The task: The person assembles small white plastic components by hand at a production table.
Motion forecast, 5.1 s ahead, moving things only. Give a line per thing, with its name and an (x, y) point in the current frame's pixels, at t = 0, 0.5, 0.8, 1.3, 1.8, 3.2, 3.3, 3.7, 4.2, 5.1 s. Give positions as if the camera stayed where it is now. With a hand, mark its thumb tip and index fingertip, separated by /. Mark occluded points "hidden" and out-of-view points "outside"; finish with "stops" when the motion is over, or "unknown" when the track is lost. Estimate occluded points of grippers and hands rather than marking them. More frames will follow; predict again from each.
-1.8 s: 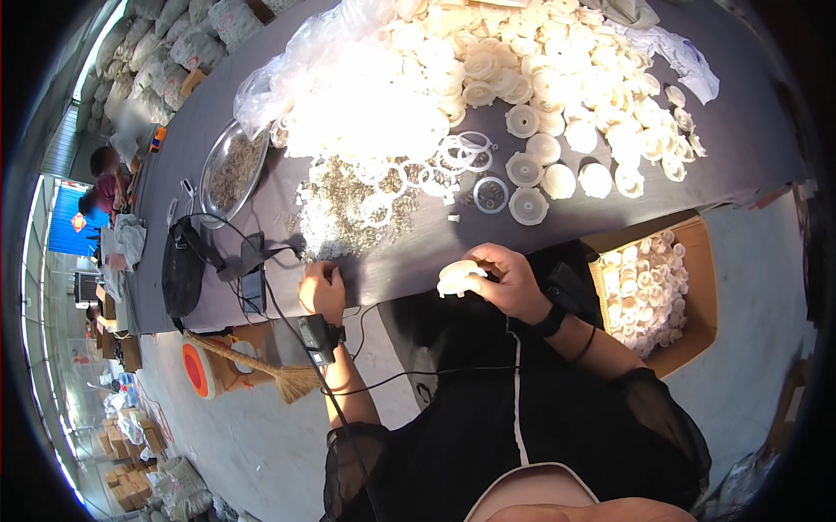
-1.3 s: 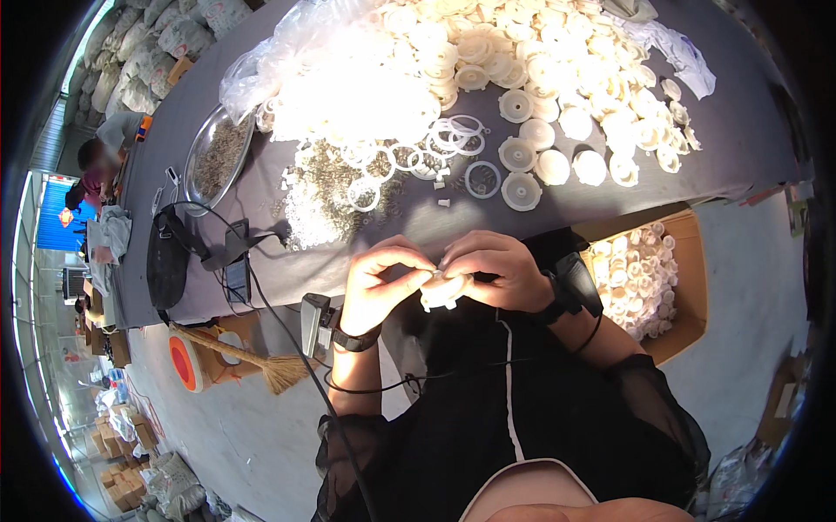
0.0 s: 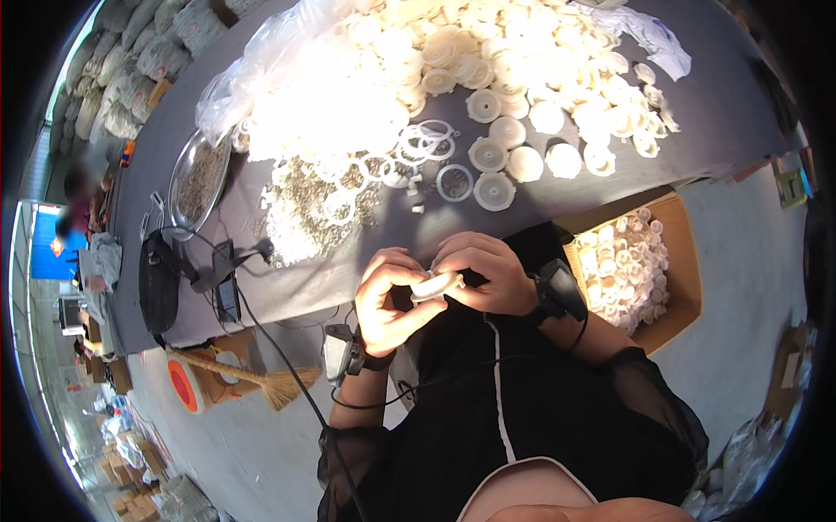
white plastic cap: (483, 106) (483, 106) (483, 106) (483, 106) (483, 106) (481, 109) (479, 111) (491, 157) (487, 194) (461, 226)
small white plastic pin: (418, 209) (418, 209) (418, 209) (452, 196) (487, 184) (533, 174) (532, 172) (491, 169) hidden hidden
left hand: (446, 304)/(428, 278) (446, 254)/(437, 227) (367, 259)/(363, 252) (400, 244)/(396, 235) (447, 193)/(447, 181) (476, 116)/(455, 88) (472, 119)/(456, 92) (476, 176)/(474, 152) (465, 220)/(464, 191) (301, 275)/(297, 270)
right hand: (446, 284)/(444, 270) (584, 141)/(597, 127) (569, 162)/(580, 141) (423, 209)/(422, 203) (488, 193)/(484, 182) (540, 183)/(531, 168) (538, 182)/(529, 166) (498, 179)/(491, 162) (489, 203)/(495, 171) (473, 224)/(458, 226)

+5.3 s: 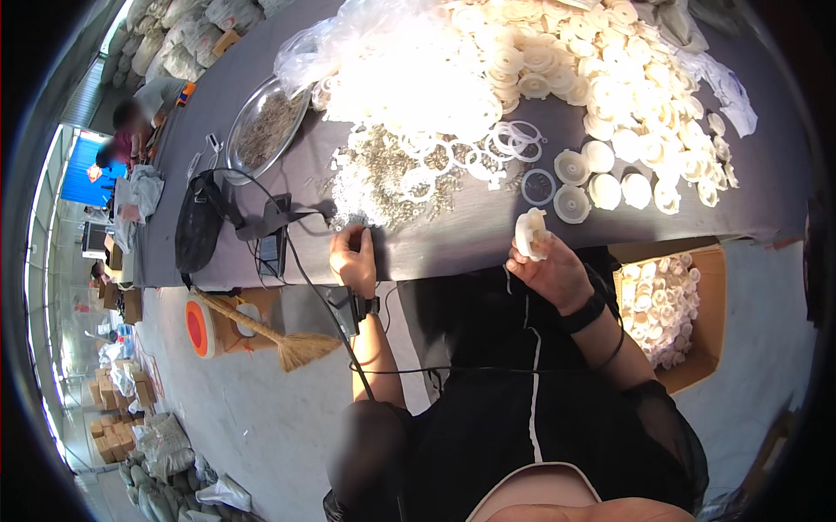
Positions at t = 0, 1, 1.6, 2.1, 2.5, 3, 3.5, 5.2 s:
white plastic cap: (530, 235) (524, 287) (525, 291) (531, 289) (536, 292) (602, 183) hidden hidden
left hand: (364, 234)/(358, 228) (496, 267)/(502, 260) (497, 281)/(510, 273) (512, 299)/(521, 273) (511, 303)/(515, 282) (514, 259)/(516, 232) (427, 223)/(425, 216) (485, 183)/(486, 171)
right hand: (540, 234)/(520, 232) (521, 291)/(523, 277) (527, 292)/(529, 278) (531, 295)/(536, 280) (536, 294)/(542, 278) (604, 192)/(606, 182) (609, 186)/(616, 167) (534, 208)/(532, 197)

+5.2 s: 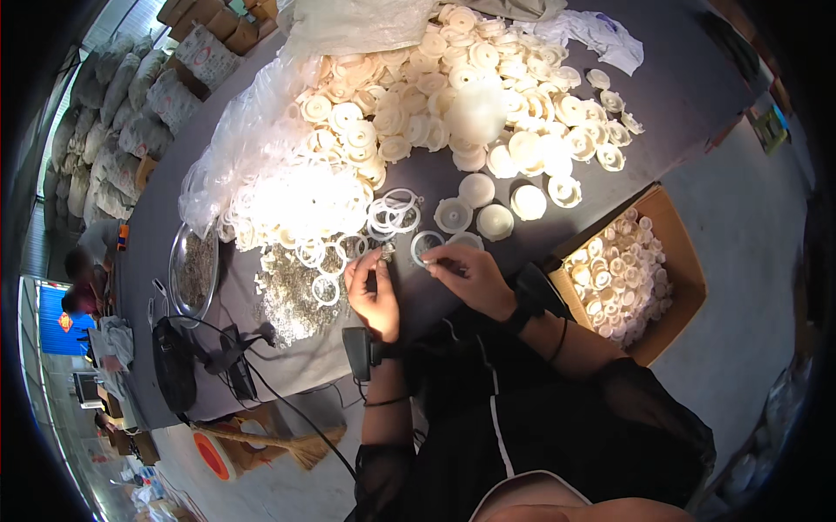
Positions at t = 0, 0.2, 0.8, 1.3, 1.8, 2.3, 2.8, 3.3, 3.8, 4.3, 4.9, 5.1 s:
white plastic cap: hidden hidden hidden hidden hidden hidden hidden hidden hidden hidden (397, 180) (414, 185)
small white plastic pin: (425, 262) (416, 257) (390, 263) (392, 263) (387, 255) (384, 253) (385, 251) (386, 253) (427, 262) (480, 232) (480, 230) (480, 223)
left hand: (384, 263)/(379, 253) (389, 260)/(387, 250) (387, 272)/(383, 257) (389, 277)/(385, 261) (385, 265)/(378, 247) (366, 254)/(375, 251) (365, 259)/(365, 253) (388, 269)/(388, 260) (413, 272)/(407, 258) (413, 261)/(416, 251) (402, 204)/(397, 199) (416, 198)/(409, 192)
right hand: (432, 271)/(427, 260) (424, 265)/(418, 252) (399, 273)/(392, 263) (393, 270)/(391, 265) (391, 258)/(386, 254) (391, 260)/(384, 247) (389, 254)/(389, 238) (396, 258)/(393, 262) (438, 260)/(420, 258) (492, 235)/(475, 221) (488, 232)/(477, 222) (491, 227)/(479, 215)

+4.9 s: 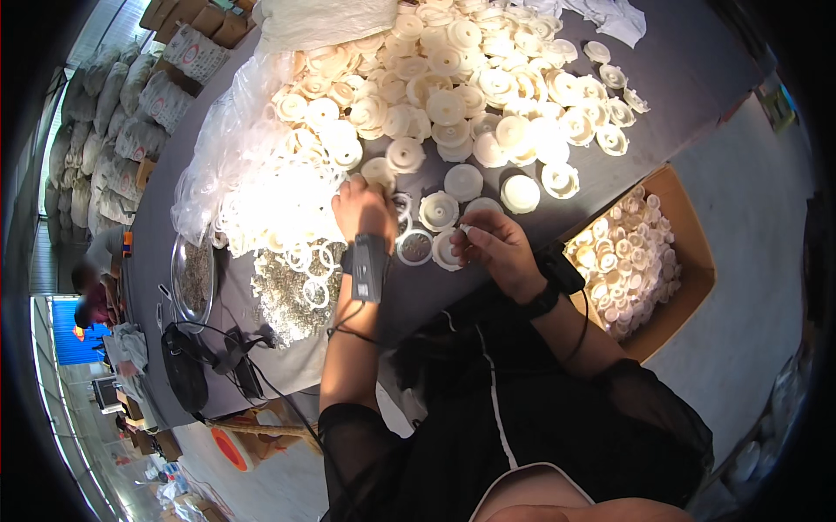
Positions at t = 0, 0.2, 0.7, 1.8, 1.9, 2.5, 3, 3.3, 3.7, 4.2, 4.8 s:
white plastic cap: (379, 175) (395, 182) (380, 180) (399, 280) (399, 281) (418, 294) (463, 255) (454, 263) (454, 265) (459, 256) (420, 290)
small white plastic pin: (465, 228) (465, 222) (454, 212) (408, 291) (408, 292) hidden hidden hidden hidden hidden hidden
left hand: (386, 200)/(381, 195) (398, 195)/(390, 189) (388, 188)/(371, 160) (389, 293)/(392, 271) (391, 294)/(393, 272) (406, 306)/(407, 284) (368, 302)/(365, 293) (378, 265)/(369, 264) (347, 274)/(341, 274) (280, 312)/(273, 310) (263, 300)/(261, 296)
right hand: (473, 231)/(462, 220) (476, 226)/(463, 212) (462, 220)/(454, 202) (417, 296)/(409, 288) (417, 298)/(409, 290) (425, 303)/(421, 272) (466, 257)/(449, 247) (459, 262)/(444, 258) (456, 263)/(444, 254) (465, 254)/(449, 258) (424, 292)/(411, 283)

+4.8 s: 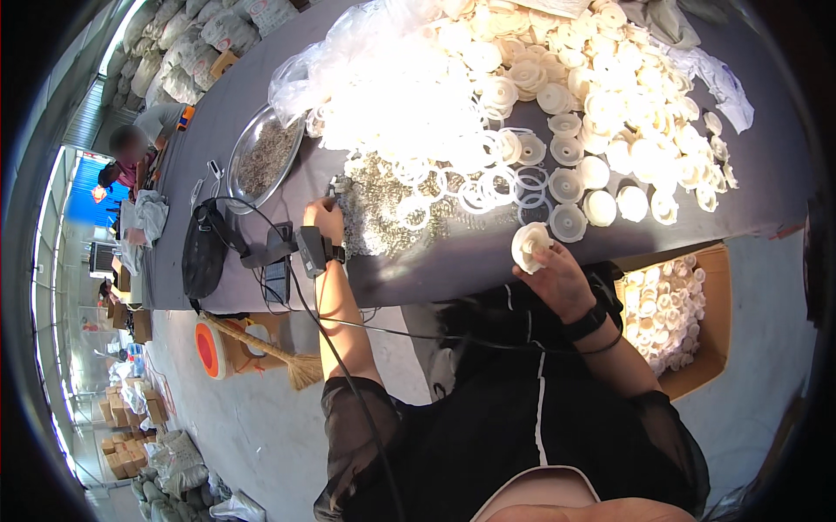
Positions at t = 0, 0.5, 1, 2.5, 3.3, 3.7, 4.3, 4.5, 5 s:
white plastic cap: (530, 247) (524, 249) (514, 296) (530, 299) (534, 293) (536, 279) (696, 172) hidden hidden
left hand: (335, 204)/(333, 200) (333, 205)/(327, 208) (500, 273)/(505, 264) (514, 324)/(523, 296) (523, 317)/(534, 279) (523, 285)/(521, 269) (504, 272)/(504, 251) (431, 257)/(426, 247) (417, 243)/(413, 239)
right hand: (535, 248)/(522, 237) (529, 249)/(517, 236) (525, 293)/(525, 281) (539, 298)/(540, 291) (544, 294)/(547, 287) (541, 289)/(550, 271) (683, 172)/(701, 160) (642, 194)/(654, 172) (569, 210)/(566, 199)

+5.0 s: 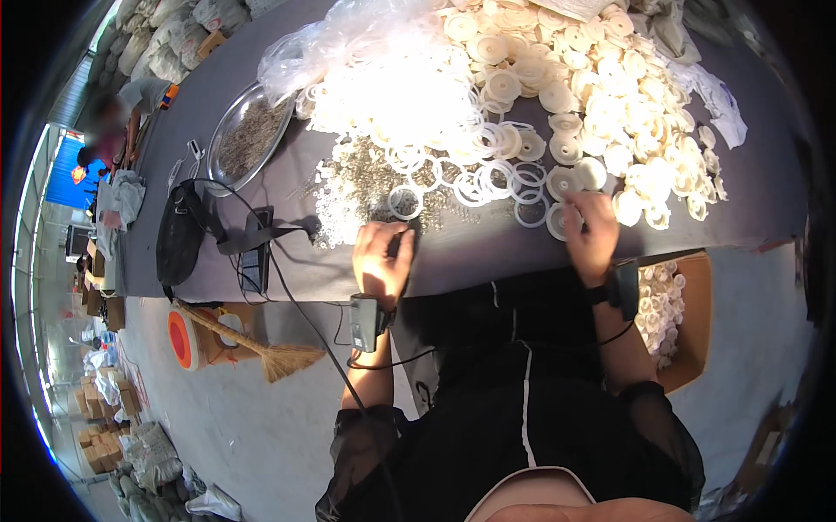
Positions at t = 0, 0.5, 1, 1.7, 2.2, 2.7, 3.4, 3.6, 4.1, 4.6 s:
white plastic cap: (528, 144) (528, 144) (528, 144) (528, 144) (528, 144) (528, 144) (560, 148) (574, 175) (550, 204) (540, 233)
small white plastic pin: hidden hidden (472, 202) (478, 210) (481, 200) (565, 195) (598, 181) (582, 185) (552, 211) hidden
left hand: (406, 235)/(402, 230) (468, 226)/(467, 215) (463, 222)/(463, 209) (470, 219)/(466, 201) (449, 202)/(462, 212) (518, 186)/(517, 169) (551, 144)/(543, 136) (559, 166)/(550, 162) (535, 213)/(525, 211) (525, 242)/(512, 244)
right hand: (566, 208)/(563, 197) (493, 216)/(490, 208) (480, 204)/(478, 197) (488, 213)/(479, 207) (491, 209)/(487, 198) (572, 205)/(569, 195) (604, 195)/(596, 179) (588, 198)/(581, 180) (554, 226)/(556, 205) (542, 247)/(544, 213)

